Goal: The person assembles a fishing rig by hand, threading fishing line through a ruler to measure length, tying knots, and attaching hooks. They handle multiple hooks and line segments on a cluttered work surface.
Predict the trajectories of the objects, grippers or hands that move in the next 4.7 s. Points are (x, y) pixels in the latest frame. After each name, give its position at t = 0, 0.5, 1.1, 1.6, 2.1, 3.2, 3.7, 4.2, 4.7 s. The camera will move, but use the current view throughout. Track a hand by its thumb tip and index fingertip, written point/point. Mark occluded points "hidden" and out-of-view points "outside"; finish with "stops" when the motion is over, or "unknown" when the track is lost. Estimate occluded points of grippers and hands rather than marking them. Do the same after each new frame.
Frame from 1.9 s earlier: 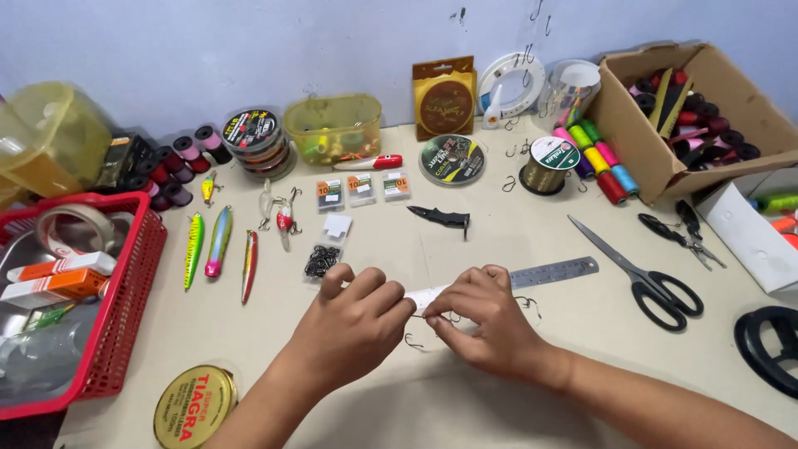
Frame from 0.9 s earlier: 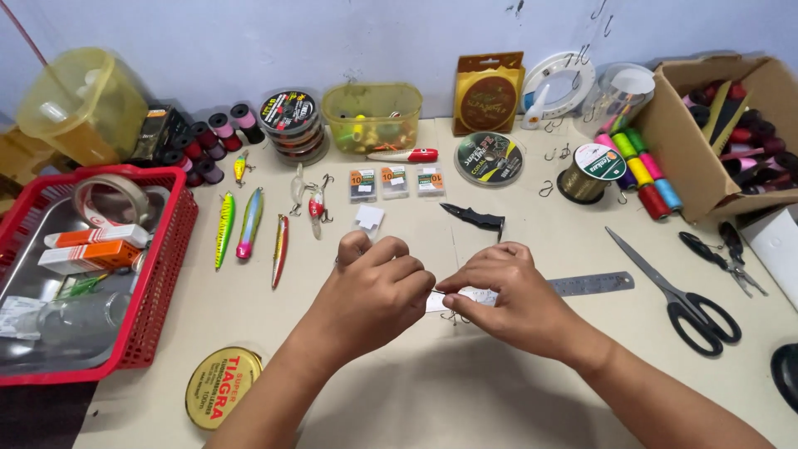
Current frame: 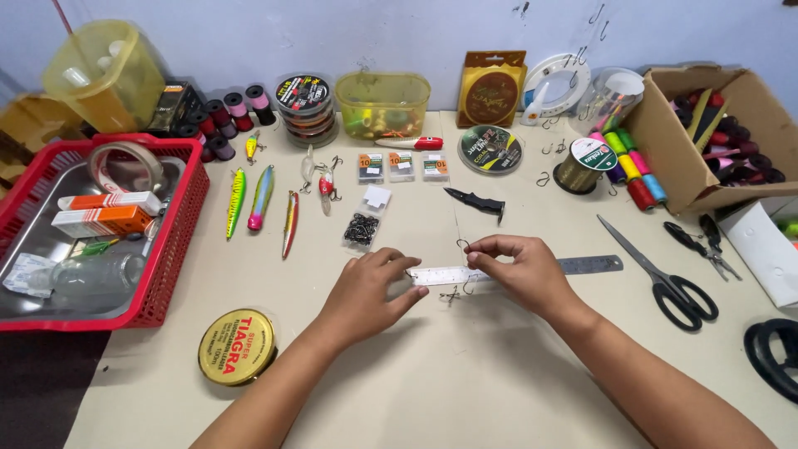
fishing line rig with several hooks: (458, 284) (444, 290) (447, 284) (463, 281) (468, 278) (520, 308) (496, 333) (509, 338) (569, 340)
left hand: (421, 289)/(420, 263) (392, 284)/(408, 272) (392, 280)/(401, 274) (399, 267)/(402, 235) (401, 244)/(399, 219) (457, 305)/(459, 308) (476, 326)/(479, 330) (468, 308)/(471, 308) (470, 294)/(474, 286)
right hand: (472, 255)/(466, 248) (473, 300)/(467, 291) (485, 295)/(479, 289) (516, 261)/(508, 256) (520, 249)/(513, 244) (599, 273)/(590, 278) (485, 339)/(478, 304) (516, 322)/(498, 309) (561, 319)/(549, 316)

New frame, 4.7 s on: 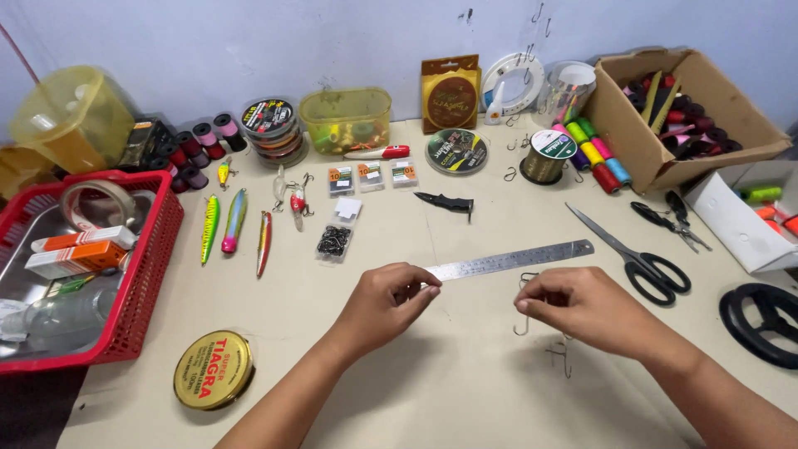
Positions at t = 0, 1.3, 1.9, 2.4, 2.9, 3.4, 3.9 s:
fishing line rig with several hooks: (534, 324) (462, 299) (462, 301) (463, 300) (453, 313) (419, 334) (426, 344)
left hand: (433, 291)/(437, 283) (377, 283)/(378, 282) (376, 281)/(378, 281) (376, 281)/(379, 282) (391, 271)/(396, 270) (401, 279)/(404, 275) (403, 286)/(408, 283)
right hand: (524, 305)/(515, 304) (454, 268)/(452, 267) (450, 269)/(453, 270) (452, 267)/(454, 268) (451, 258)/(441, 247) (425, 291)/(417, 281) (414, 296)/(408, 280)

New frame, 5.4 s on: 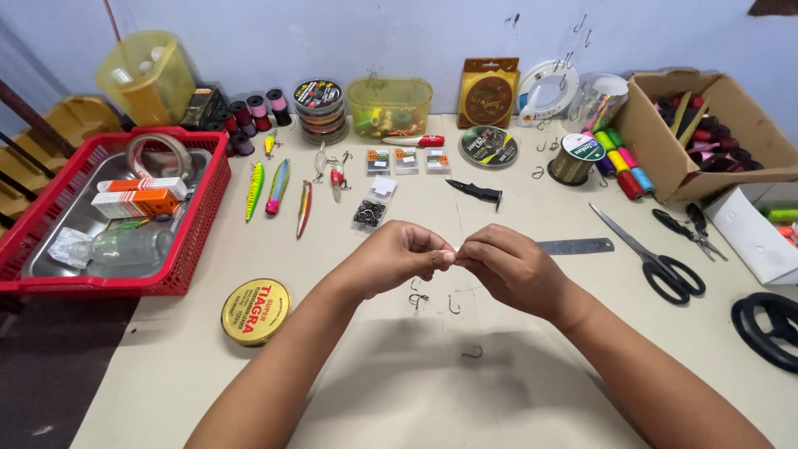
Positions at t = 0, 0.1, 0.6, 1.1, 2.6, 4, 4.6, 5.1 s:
fishing line rig with several hooks: (439, 302) (441, 298) (443, 283) (437, 277) (440, 281) (442, 299) stops
left hand: (450, 258)/(451, 259) (449, 248)/(452, 247) (439, 206)/(442, 204) (436, 200)/(442, 199) (434, 200)/(438, 198) (450, 230)/(456, 230) (445, 236)/(451, 237) (444, 240)/(446, 237)
right hand: (460, 255)/(454, 253) (461, 241)/(455, 240) (454, 200)/(445, 201) (448, 197)/(443, 201) (459, 205)/(455, 195) (457, 235)/(449, 222) (456, 239)/(453, 226) (457, 233)/(451, 229)

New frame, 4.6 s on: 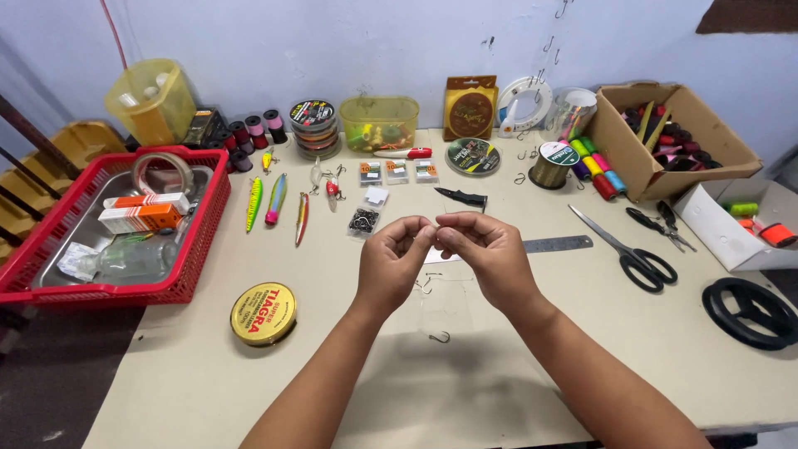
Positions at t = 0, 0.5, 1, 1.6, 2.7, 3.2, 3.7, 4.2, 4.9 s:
fishing line rig with several hooks: (434, 288) (432, 286) (430, 287) (427, 287) (429, 288) (429, 288) (420, 287) (413, 286) (406, 268)
left hand: (432, 230)/(437, 231) (430, 233)/(432, 231) (437, 234)/(438, 229) (424, 234)/(427, 232) (418, 235)/(424, 233) (424, 242)/(427, 239) (401, 241)/(411, 224) (392, 235)/(397, 231) (377, 207)/(383, 205)
right hand: (441, 232)/(438, 222) (442, 226)/(437, 224) (440, 226)/(435, 227) (456, 217)/(446, 215) (462, 211)/(453, 204) (442, 219)/(436, 210) (415, 245)/(421, 193) (406, 234)/(406, 190) (388, 212)/(381, 207)

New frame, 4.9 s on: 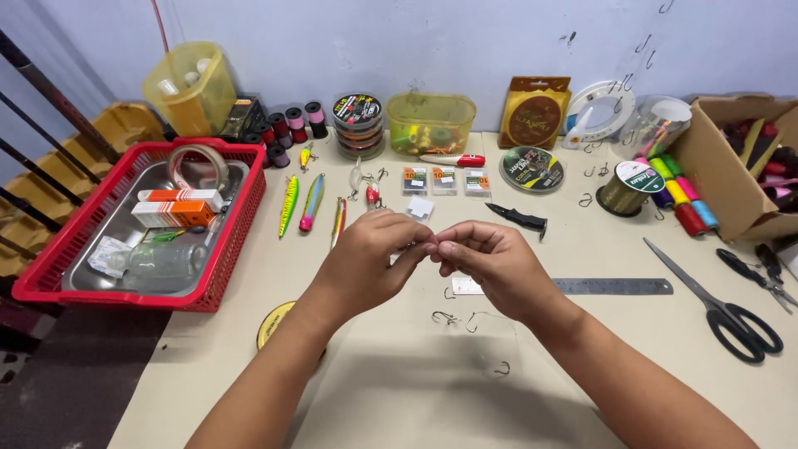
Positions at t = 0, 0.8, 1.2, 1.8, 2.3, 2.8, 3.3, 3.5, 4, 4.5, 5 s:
fishing line rig with several hooks: (459, 321) (468, 311) (473, 305) (473, 311) (475, 325) (484, 337) (483, 341) (486, 348) (482, 354) stops
single black fishing hook: hidden hidden hidden (395, 227) (429, 248) (476, 277) (483, 287) (470, 290) (473, 306) stops
left hand: (430, 245)/(438, 243) (400, 230)/(406, 232) (398, 236)/(403, 238) (389, 229)/(389, 234) (419, 253)/(427, 244) (474, 286)/(473, 275) (477, 296)/(477, 284) (460, 296)/(471, 296) (474, 319)/(481, 319) (472, 317)/(480, 313) (470, 314)/(477, 313)
right hand: (441, 248)/(433, 240) (455, 355)/(454, 356) (454, 363)/(454, 361) (459, 362)/(459, 363) (496, 307)/(490, 305) (499, 286)/(494, 284) (499, 294)/(494, 294) (497, 301)/(487, 302) (490, 315)/(478, 317) (491, 323)/(482, 320) (487, 327)/(480, 322)

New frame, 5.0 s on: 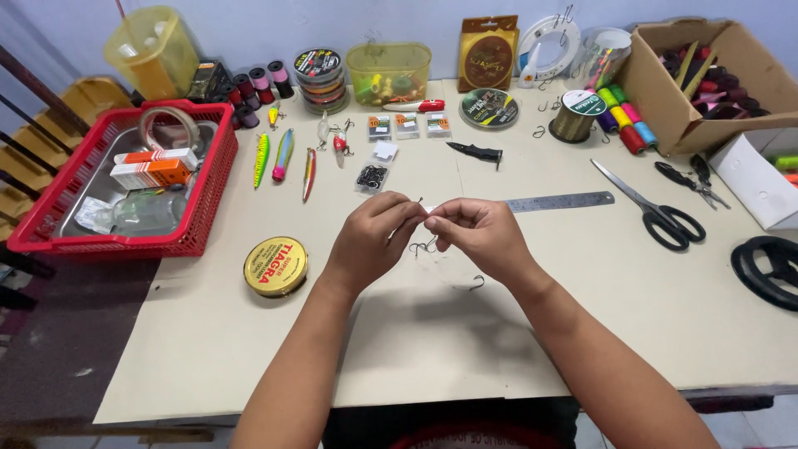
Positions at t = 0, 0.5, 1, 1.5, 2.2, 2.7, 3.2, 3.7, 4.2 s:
fishing line rig with several hooks: (433, 249) (437, 249) (432, 252) (432, 254) (429, 257) (428, 257) (426, 258) (425, 253) (417, 238)
single black fishing hook: (420, 203) (429, 208) (433, 211) (434, 213) (431, 216) (429, 211) (431, 211) (429, 207) (414, 187)
left hand: (420, 214)/(424, 211) (425, 219)/(425, 207) (431, 222)/(430, 210) (432, 223)/(431, 214) (428, 226)/(428, 219) (419, 220)/(422, 206) (427, 216)/(430, 207) (421, 203)/(421, 207) (404, 177)/(407, 178)
right hand: (435, 225)/(431, 223) (445, 214)/(442, 214) (442, 217)/(439, 216) (438, 220)/(435, 220) (439, 221)/(434, 217) (434, 218)/(434, 209) (437, 221)/(435, 217) (436, 210)/(437, 207) (421, 192)/(421, 193)

